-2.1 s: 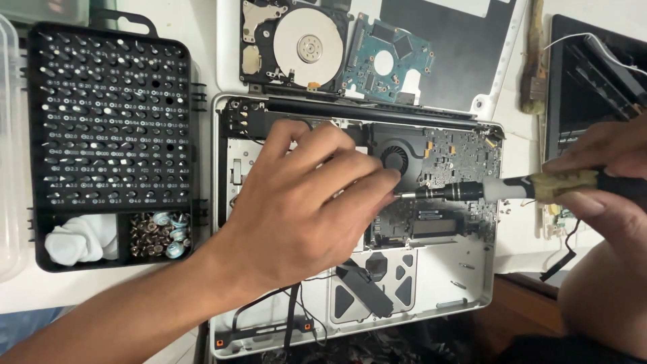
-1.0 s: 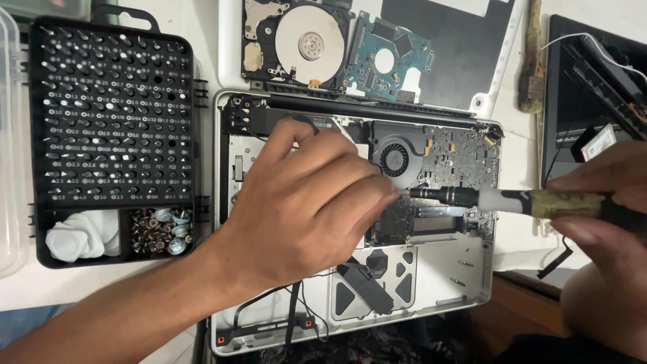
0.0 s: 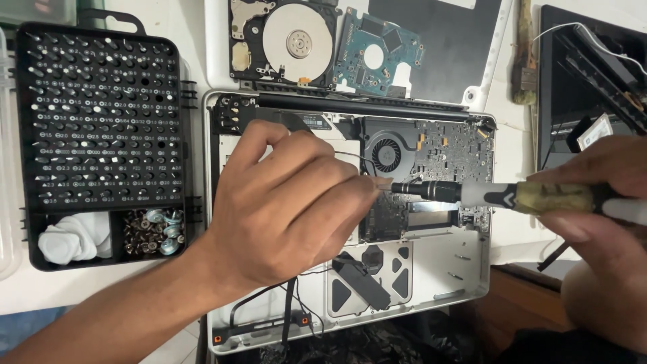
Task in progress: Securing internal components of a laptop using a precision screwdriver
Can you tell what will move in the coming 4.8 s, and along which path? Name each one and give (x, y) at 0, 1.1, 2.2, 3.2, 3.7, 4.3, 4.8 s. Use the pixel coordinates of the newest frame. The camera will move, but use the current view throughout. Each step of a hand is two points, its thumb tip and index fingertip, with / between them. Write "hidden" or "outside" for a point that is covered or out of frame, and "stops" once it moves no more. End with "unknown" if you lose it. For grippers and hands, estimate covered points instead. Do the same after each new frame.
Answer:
precision screwdriver with taped handle: (518, 197) (513, 204) (526, 210) (495, 130) (469, 127) (457, 129) (438, 133)
left hand: (384, 178)/(362, 187) (387, 183)/(360, 185) (380, 175)/(366, 189) (377, 198)/(353, 165) (366, 203)/(354, 161) (364, 205)/(349, 168) (362, 205)/(349, 161)
right hand: (547, 205)/(531, 181) (562, 240)/(547, 212) (557, 220)/(566, 191) (474, 137)/(507, 111) (447, 132)/(486, 105) (434, 143)/(468, 104) (412, 156)/(435, 119)

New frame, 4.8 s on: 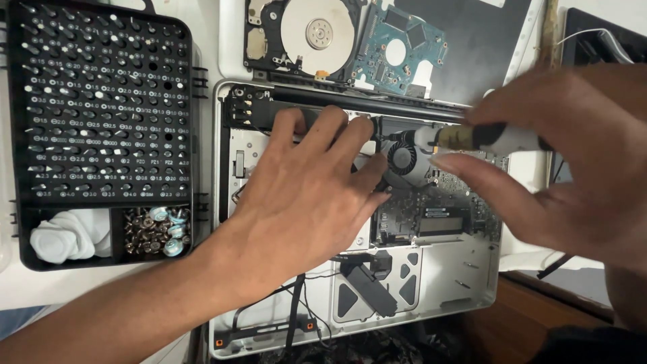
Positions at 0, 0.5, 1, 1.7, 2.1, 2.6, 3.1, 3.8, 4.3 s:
precision screwdriver with taped handle: (469, 136) (468, 123) (468, 130) (454, 133) (464, 116) (457, 132) (460, 139) (459, 145) (454, 142)
left hand: (378, 205)/(366, 159) (377, 205)/(366, 161) (375, 206)/(363, 160) (377, 202)/(365, 156) (379, 205)/(367, 159) (381, 210)/(376, 167) (382, 210)/(377, 164) (384, 210)/(381, 163) (385, 215)/(378, 169)
right hand: (439, 159)/(467, 122) (440, 141)/(472, 98) (430, 156)/(475, 139) (427, 151)/(453, 125) (433, 139)/(458, 101) (433, 153)/(454, 108) (457, 149)/(480, 105) (446, 131)/(475, 148) (439, 166)/(465, 190)

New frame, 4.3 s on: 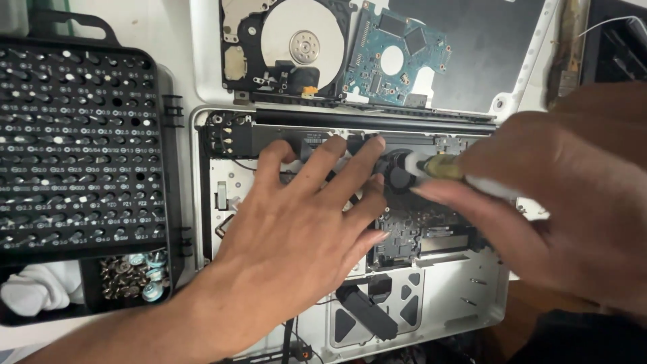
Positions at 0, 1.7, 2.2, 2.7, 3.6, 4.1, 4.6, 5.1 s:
precision screwdriver with taped handle: (449, 168) hidden hidden (508, 152) (556, 241) (558, 246) (588, 271) (591, 345)
left hand: (376, 242)/(369, 190) (378, 242)/(369, 188) (376, 243)/(367, 191) (378, 244)/(372, 192) (407, 233)/(402, 215) (396, 226)/(404, 241) (402, 244)/(399, 253) (402, 266)/(391, 239)

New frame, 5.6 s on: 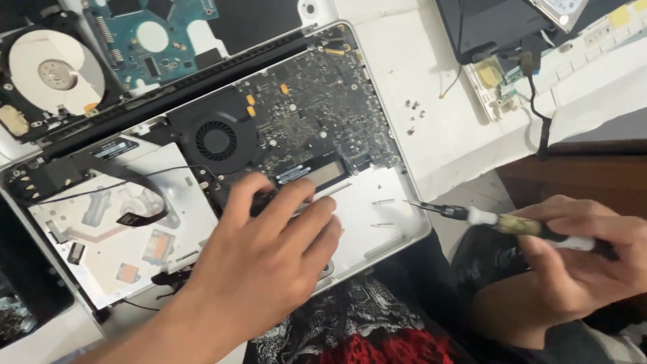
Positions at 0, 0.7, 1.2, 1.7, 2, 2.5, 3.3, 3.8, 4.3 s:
precision screwdriver with taped handle: (512, 224) (475, 212) (495, 222) (455, 227) (455, 225) (473, 211) (480, 208) stops
left hand: (322, 227)/(325, 227) (334, 229)/(348, 208) (324, 220)/(317, 193) (224, 232)/(223, 209) (210, 243)/(210, 221) (191, 248)/(173, 246) (93, 201)/(73, 213) (76, 199)/(52, 206) (110, 210)/(78, 206)
right hand: (524, 231)/(559, 227) (486, 216)/(527, 257) (510, 231)/(540, 226) (468, 231)/(501, 234) (468, 233)/(501, 230) (488, 216)/(515, 214) (500, 213)/(522, 212) (498, 214)/(520, 213) (505, 210)/(530, 222)

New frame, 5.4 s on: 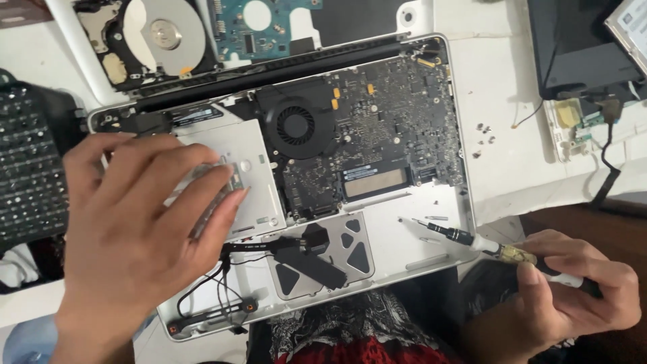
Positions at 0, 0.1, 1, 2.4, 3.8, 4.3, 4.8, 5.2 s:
precision screwdriver with taped handle: (508, 253) (503, 252) (494, 257) (555, 274) (551, 257) (539, 246) (418, 179) (385, 152)
left hand: (243, 184)/(224, 178) (242, 184)/(224, 180) (295, 242)/(280, 220) (387, 273)/(385, 268) (407, 269)/(405, 248) (341, 291)/(323, 246) (285, 228)/(268, 155) (288, 221)/(251, 121)
right hand: (528, 260)/(558, 271) (524, 259)/(554, 265) (517, 265)/(546, 270) (576, 289)/(592, 269) (582, 271)/(602, 258) (563, 260)/(550, 246) (452, 167)/(446, 168) (392, 156)/(418, 138)

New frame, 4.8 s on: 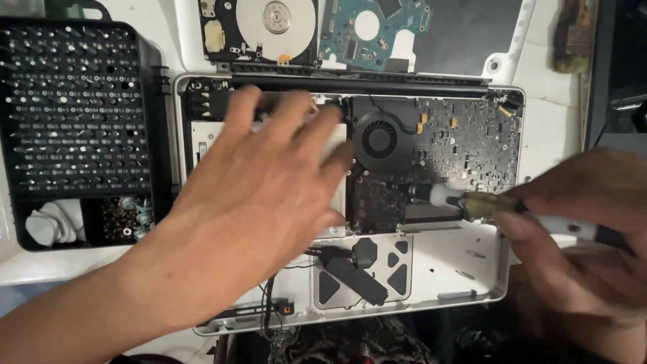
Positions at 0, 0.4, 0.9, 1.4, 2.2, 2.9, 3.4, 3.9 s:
precision screwdriver with taped handle: (487, 205) (472, 173) (451, 168) (448, 171) (441, 169) (414, 159) (581, 101) (516, 43)
left hand: (336, 226)/(335, 150) (338, 219)/(326, 112) (340, 211)/(326, 112) (339, 210)/(322, 113) (341, 210)/(322, 112) (343, 209)/(324, 108) (342, 209)/(331, 110) (339, 202)/(335, 105)
right hand: (529, 200)/(521, 200) (481, 178)/(510, 167) (459, 174)/(490, 183) (454, 185)/(494, 171) (442, 181)/(483, 168) (404, 181)/(413, 161) (597, 113)/(571, 106) (513, 60)/(552, 38)

